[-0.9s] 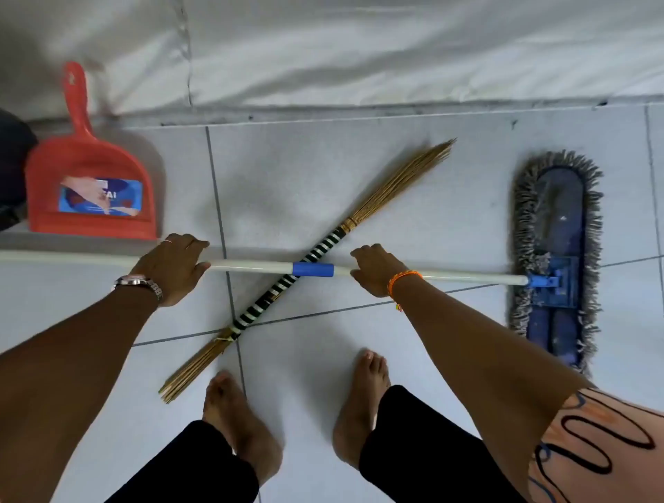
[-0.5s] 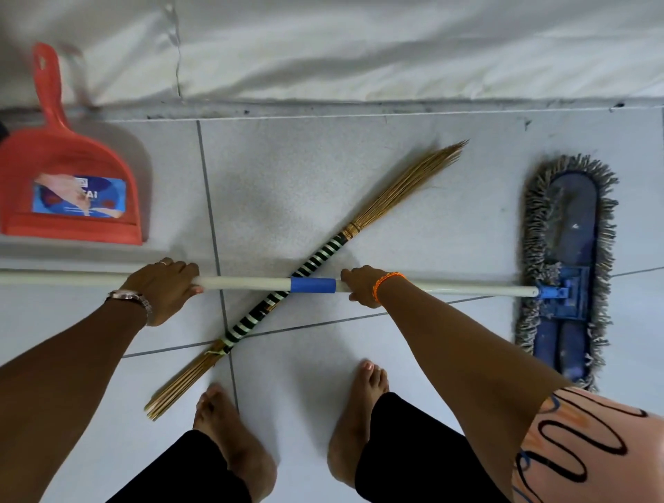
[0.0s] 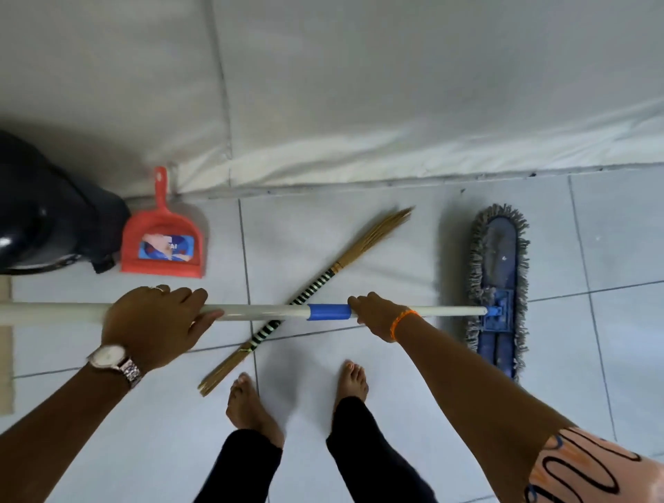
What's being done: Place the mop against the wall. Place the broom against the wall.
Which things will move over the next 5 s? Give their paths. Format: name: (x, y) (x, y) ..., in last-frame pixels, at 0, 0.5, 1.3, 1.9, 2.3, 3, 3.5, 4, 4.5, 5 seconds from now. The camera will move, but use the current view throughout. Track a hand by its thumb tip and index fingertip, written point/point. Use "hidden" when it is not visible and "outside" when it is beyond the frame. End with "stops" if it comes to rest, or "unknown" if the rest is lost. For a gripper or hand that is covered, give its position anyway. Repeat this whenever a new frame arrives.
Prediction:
blue flat mop with white handle: (329, 312) hidden hidden hidden hidden hidden outside hidden outside outside
right hand: (368, 319)/(355, 309) (350, 287)/(323, 270) unknown

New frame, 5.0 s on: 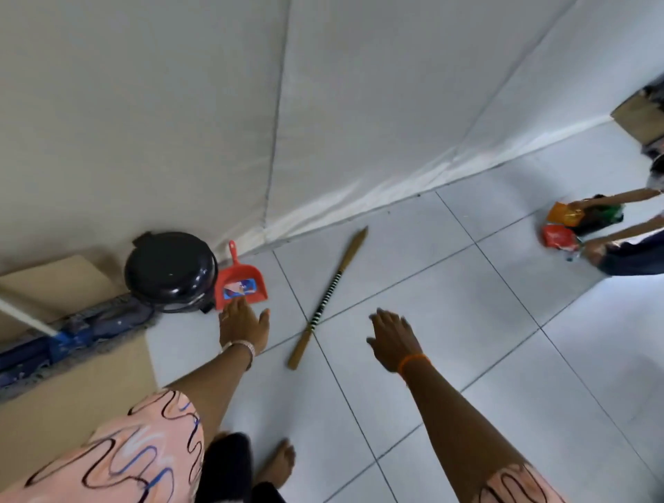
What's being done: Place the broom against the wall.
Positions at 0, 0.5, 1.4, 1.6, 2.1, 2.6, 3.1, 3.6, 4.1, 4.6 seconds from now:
straw broom with striped handle: (327, 298) (327, 298) (327, 298) (328, 297) (322, 296) (335, 219) (335, 157) (198, 208) outside outside
left hand: (269, 310)/(246, 298) (325, 247)/(304, 237) (323, 306)/(309, 305) (321, 324)/(310, 321) (316, 319)/(310, 318) (329, 203)/(300, 189) (349, 102)/(339, 70) (130, 66)/(146, 74) outside outside
right hand: (370, 335)/(374, 312) (389, 249)/(386, 231) (353, 271)/(345, 262) (343, 281)/(334, 274) (335, 271)/(330, 272) (354, 225)/(349, 222) (356, 191)/(351, 186) (225, 259)/(206, 244) (30, 346)/(9, 332) outside

